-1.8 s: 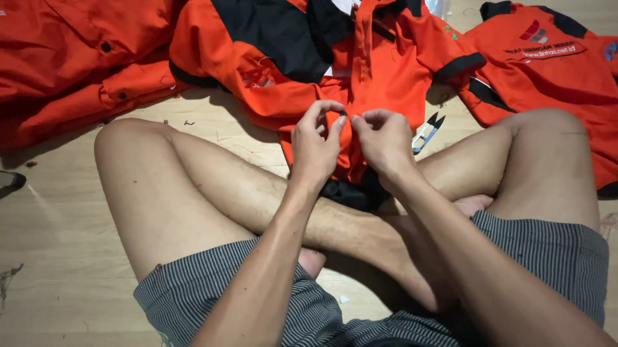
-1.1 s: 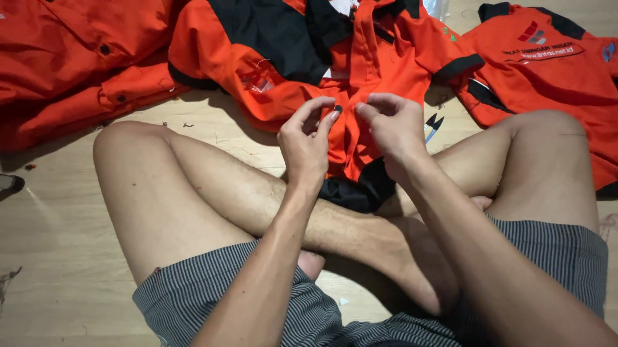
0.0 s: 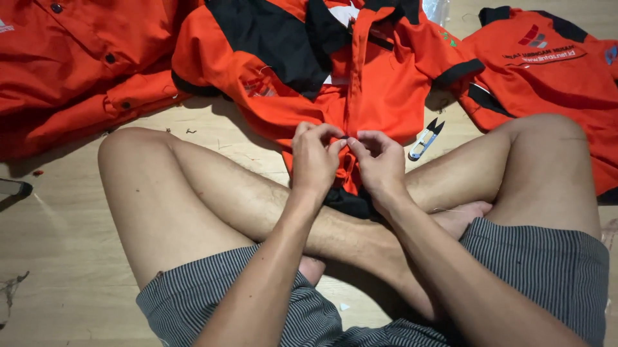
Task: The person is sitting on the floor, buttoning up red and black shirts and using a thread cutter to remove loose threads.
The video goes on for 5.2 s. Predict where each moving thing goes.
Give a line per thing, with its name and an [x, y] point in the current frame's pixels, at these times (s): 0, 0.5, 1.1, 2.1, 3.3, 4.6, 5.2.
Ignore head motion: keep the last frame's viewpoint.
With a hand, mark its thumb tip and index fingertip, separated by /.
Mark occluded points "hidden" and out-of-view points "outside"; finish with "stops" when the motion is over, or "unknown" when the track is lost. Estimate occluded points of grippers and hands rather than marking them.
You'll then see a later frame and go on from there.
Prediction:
left hand: [344, 145]/[342, 137] [356, 141]/[345, 140] [346, 142]/[346, 139] [345, 143]/[345, 138] [341, 138]/[341, 131] [350, 132]/[345, 128] [351, 137]/[348, 131]

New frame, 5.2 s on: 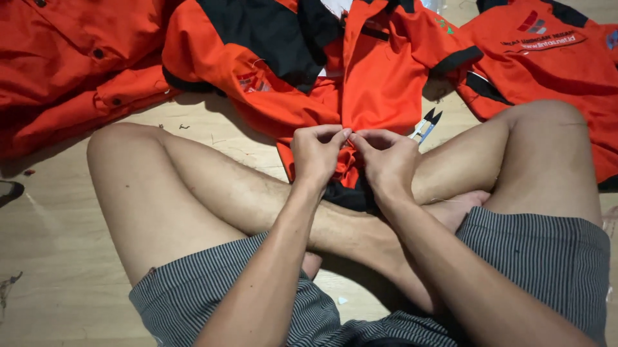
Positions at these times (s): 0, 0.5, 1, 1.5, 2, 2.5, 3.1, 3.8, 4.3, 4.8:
red and black short-sleeved shirt: [331, 85] [331, 87] [331, 88] [327, 86] [326, 84] [328, 86] [330, 88] [332, 122] [332, 125] [341, 137]
left hand: [346, 135]/[344, 128] [346, 140]/[348, 131] [344, 136]/[349, 127] [343, 128]/[337, 118] [298, 126]/[288, 128] [331, 128]/[321, 124] [331, 130]/[315, 151] [260, 83]/[229, 100] [286, 118]/[275, 127] [275, 117]/[236, 71]
right hand: [355, 141]/[360, 134] [354, 141]/[356, 141] [356, 136]/[350, 145] [352, 130]/[349, 130] [374, 142]/[390, 129] [366, 128]/[397, 114] [390, 122]/[403, 95] [404, 129]/[436, 109] [404, 111]/[419, 116] [437, 107]/[459, 60]

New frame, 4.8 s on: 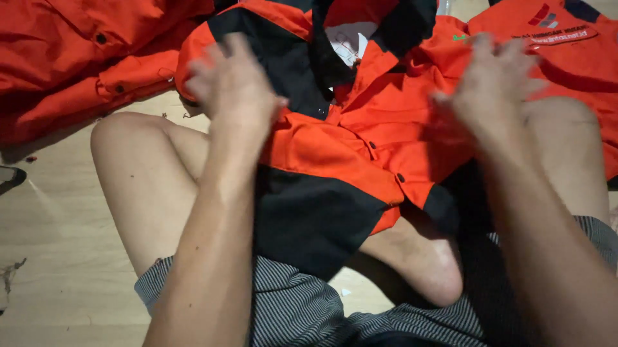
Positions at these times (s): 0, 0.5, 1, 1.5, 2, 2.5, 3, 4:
left hand: [278, 106]/[238, 57] [323, 151]/[318, 138] [303, 126]/[308, 113] [300, 126]/[304, 124] [328, 48]/[322, 51] [334, 89]/[336, 88] [340, 141]/[337, 142] [341, 135]/[345, 139]
right hand: [446, 97]/[471, 47] [343, 151]/[360, 142] [381, 121]/[376, 122] [361, 122]/[367, 121] [389, 80]/[394, 83] [379, 104]/[380, 105] [365, 126]/[369, 125] [352, 139]/[358, 136]

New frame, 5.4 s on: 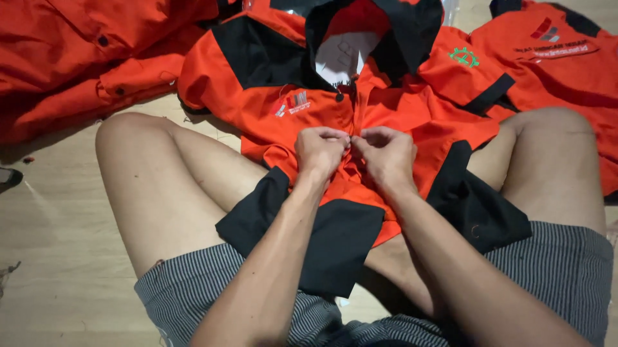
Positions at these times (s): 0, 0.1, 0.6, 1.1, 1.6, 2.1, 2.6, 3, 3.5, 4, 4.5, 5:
left hand: [342, 142]/[344, 134] [341, 142]/[344, 133] [345, 141]/[347, 134] [345, 138]/[346, 131] [345, 134]/[345, 128] [348, 136]/[347, 129] [358, 132]/[351, 129] [344, 132]/[341, 127] [350, 135]/[350, 135] [348, 131]/[349, 134] [347, 138]/[349, 136] [342, 172]/[341, 154]
right hand: [357, 142]/[365, 134] [359, 141]/[365, 134] [358, 143]/[360, 143] [360, 133]/[355, 134] [357, 140]/[357, 133] [356, 140]/[359, 132] [356, 141]/[361, 136] [354, 142]/[356, 134] [362, 140]/[361, 138] [361, 136]/[358, 140] [370, 151]/[364, 137] [350, 125]/[368, 125]

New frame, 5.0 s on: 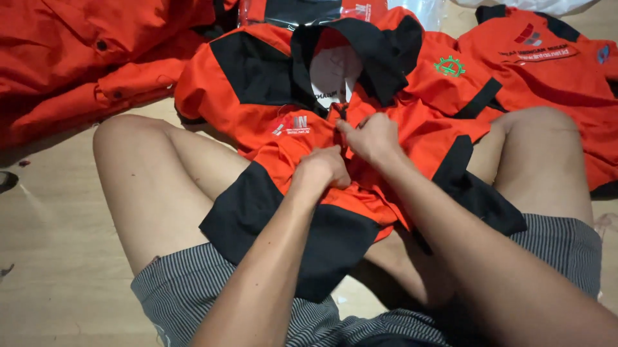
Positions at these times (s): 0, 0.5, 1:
left hand: [338, 174]/[337, 156] [337, 133]/[334, 128] [330, 138]/[329, 131]
right hand: [345, 127]/[363, 127] [358, 127]/[370, 117] [366, 122]/[372, 122]

